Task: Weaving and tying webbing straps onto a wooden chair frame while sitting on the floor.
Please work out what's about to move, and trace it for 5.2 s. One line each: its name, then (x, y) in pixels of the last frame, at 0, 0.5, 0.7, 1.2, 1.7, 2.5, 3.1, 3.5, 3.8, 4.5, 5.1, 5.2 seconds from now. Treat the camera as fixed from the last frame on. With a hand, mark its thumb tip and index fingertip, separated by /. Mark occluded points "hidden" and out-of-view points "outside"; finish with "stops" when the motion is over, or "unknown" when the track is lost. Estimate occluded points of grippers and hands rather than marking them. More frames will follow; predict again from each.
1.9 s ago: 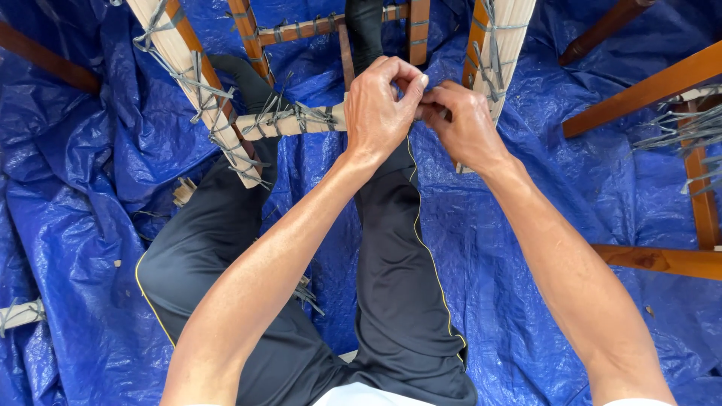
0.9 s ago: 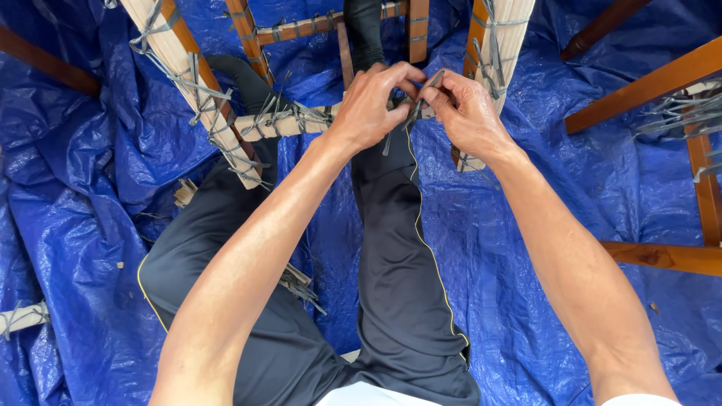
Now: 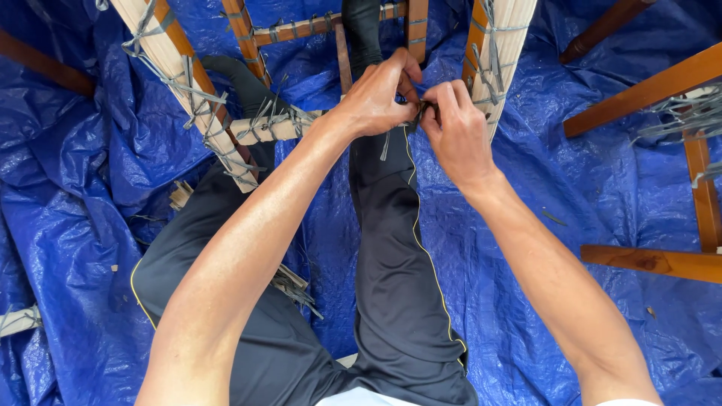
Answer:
gray tying strap: (419, 114) (426, 114) (417, 120) (396, 104) stops
small bunch of gray straps: hidden hidden hidden hidden hidden hidden hidden hidden hidden hidden (381, 218) (409, 249)
left hand: (416, 108)/(415, 77) (419, 103)/(423, 95) (418, 103)/(414, 98) (307, 209)/(309, 204) (284, 251)/(250, 259) (285, 253)/(270, 261) (287, 251)/(273, 265) (269, 254)/(258, 258) (276, 244)/(278, 252) (244, 256)/(245, 255) (367, 279)/(369, 283) (390, 292)/(389, 296)
right hand: (428, 111)/(429, 99) (430, 109)/(437, 106) (423, 134)/(426, 135) (305, 296)/(301, 283) (320, 278)/(319, 274) (316, 273)/(315, 271) (316, 276)/(316, 274) (316, 278)/(316, 275) (316, 277)/(317, 275) (306, 276)/(308, 275) (382, 239)/(364, 252) (436, 234)/(419, 240)

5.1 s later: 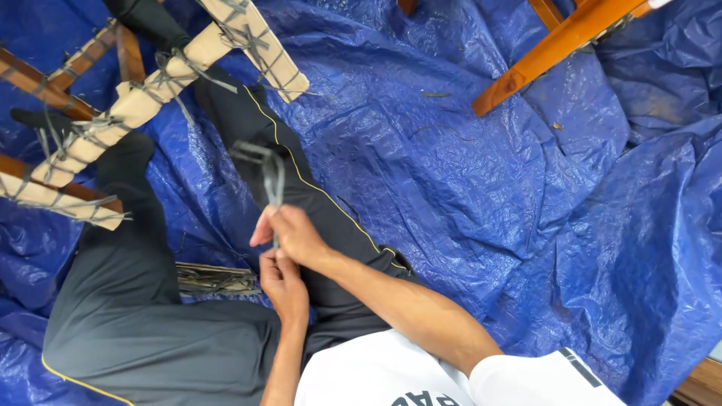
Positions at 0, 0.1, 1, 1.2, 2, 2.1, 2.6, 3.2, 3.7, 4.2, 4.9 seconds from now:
gray tying strap: hidden hidden hidden hidden (317, 139) (272, 122) (227, 117) (222, 51) (207, 27) (229, 18) (234, 50)
small bunch of gray straps: (274, 192) (313, 204) (411, 189) (403, 178) stops
left hand: (280, 253)/(289, 255) (305, 252)/(310, 256) (319, 240)/(323, 245) (319, 240)/(323, 245) (207, 98)/(201, 88) (187, 40)/(174, 24) (209, 40)/(191, 26) outside (214, 51)/(206, 41) (214, 11)/(202, 7) (211, 0)/outside
right hand: (268, 210)/(261, 231) (311, 178)/(301, 192) (423, 186)/(426, 179) (408, 174)/(411, 172) (324, 154)/(320, 152) (279, 137)/(274, 138) (226, 70)/(226, 64) (264, 77)/(255, 85) outside/(208, 1) (251, 32)/(242, 30) (246, 74)/(240, 71)

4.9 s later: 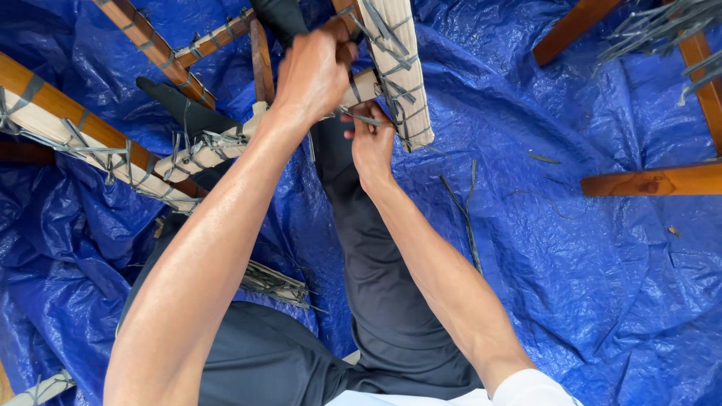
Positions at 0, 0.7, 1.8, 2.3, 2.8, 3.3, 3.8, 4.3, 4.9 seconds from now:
gray tying strap: (355, 90) (382, 94) (364, 87) (353, 87) (360, 90) (356, 86) (362, 84) (356, 88) (330, 79)
left hand: (353, 48)/(348, 46) (371, 86)/(366, 75) (343, 6)/(339, 12) (318, 18)/(319, 19) (355, 78)/(348, 69) (353, 77)/(356, 76) (372, 60)/(370, 73) (334, 53)/(334, 54) (352, 107)/(352, 107)
right hand: (357, 110)/(351, 105) (402, 96)/(402, 96) (379, 127)/(377, 125) (382, 131)/(378, 127) (360, 88)/(364, 82) (372, 90)/(361, 80) (374, 83)/(371, 79) (396, 92)/(398, 82) (344, 70)/(355, 73)

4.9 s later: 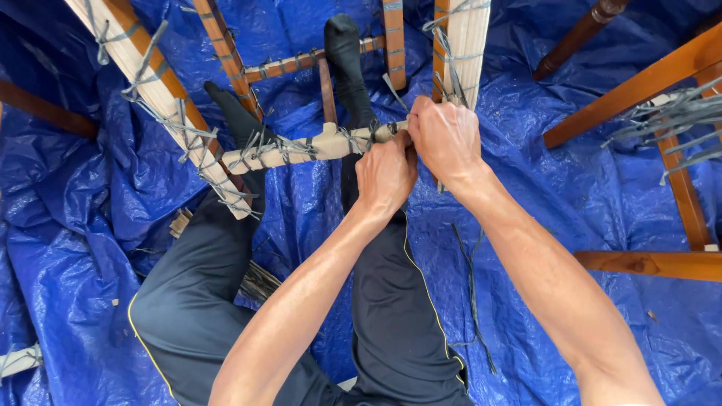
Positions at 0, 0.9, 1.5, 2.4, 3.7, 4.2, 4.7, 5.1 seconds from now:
gray tying strap: (400, 118) (410, 125) (415, 126) (426, 139) (426, 148) stops
left hand: (411, 144)/(409, 145) (415, 127)/(406, 128) (411, 136)/(402, 134) (422, 142)/(418, 114) (371, 160)/(370, 144) (352, 295)/(354, 289) (345, 286)/(346, 282) (312, 281)/(277, 301)
right hand: (412, 114)/(419, 118) (419, 123)/(421, 119) (422, 123)/(422, 126) (434, 143)/(433, 135) (413, 242)/(415, 247) (335, 353)/(334, 345) (335, 336)/(333, 331) (327, 331)/(326, 325)

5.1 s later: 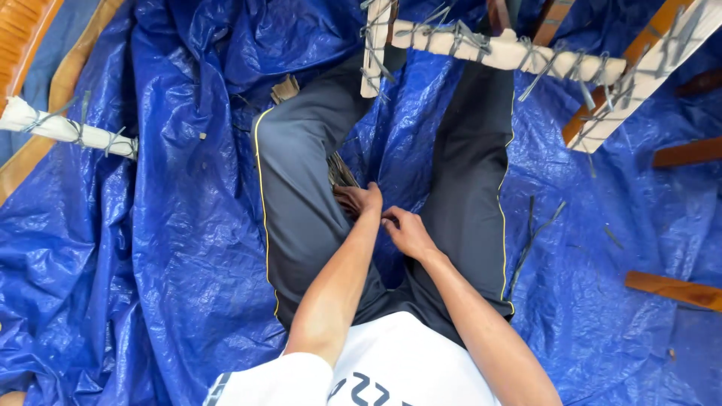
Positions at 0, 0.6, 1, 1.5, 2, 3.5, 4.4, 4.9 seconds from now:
bundle of cardboard strips and gray straps: (337, 171) (337, 171) (331, 143) (403, 138) (470, 145) (574, 204) (609, 297) (640, 300)
left hand: (371, 183)/(331, 186) (362, 161)/(308, 175) (351, 162)/(320, 162) (407, 186)/(386, 179) (429, 211)/(419, 174) (476, 241)/(494, 222) (488, 256)/(503, 240) (495, 253)/(507, 242)
right hand: (384, 223)/(382, 219) (387, 213)/(386, 210) (388, 201)/(387, 200) (395, 179)/(403, 176) (425, 175)/(421, 174) (518, 216)/(501, 215) (582, 312)/(591, 312) (570, 313)/(577, 319)

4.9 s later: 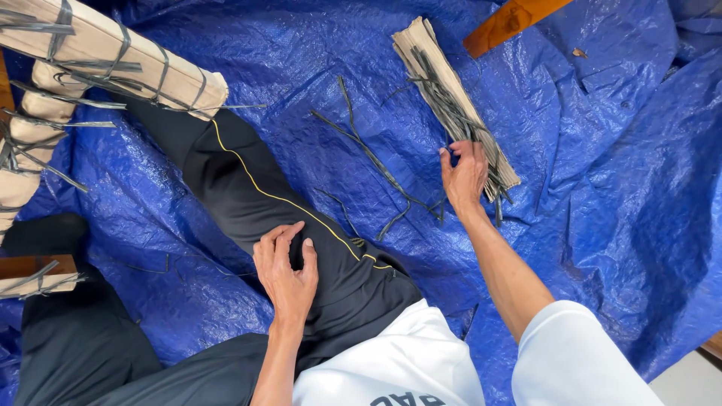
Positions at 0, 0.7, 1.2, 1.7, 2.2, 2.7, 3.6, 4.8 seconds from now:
small bunch of gray straps: (381, 167) (381, 167) (400, 139) hidden hidden hidden hidden hidden
left hand: (307, 242)/(301, 225) (305, 239)/(299, 223) (303, 239)/(298, 223) (300, 240)/(296, 225) (259, 237)/(247, 224) (276, 253)/(263, 243) (293, 249)/(283, 239) (211, 248)/(196, 238)
right hand: (445, 149)/(454, 147) (388, 159)/(396, 147) (403, 144)/(408, 144) (418, 155)/(426, 135) (247, 56)/(232, 23) unknown

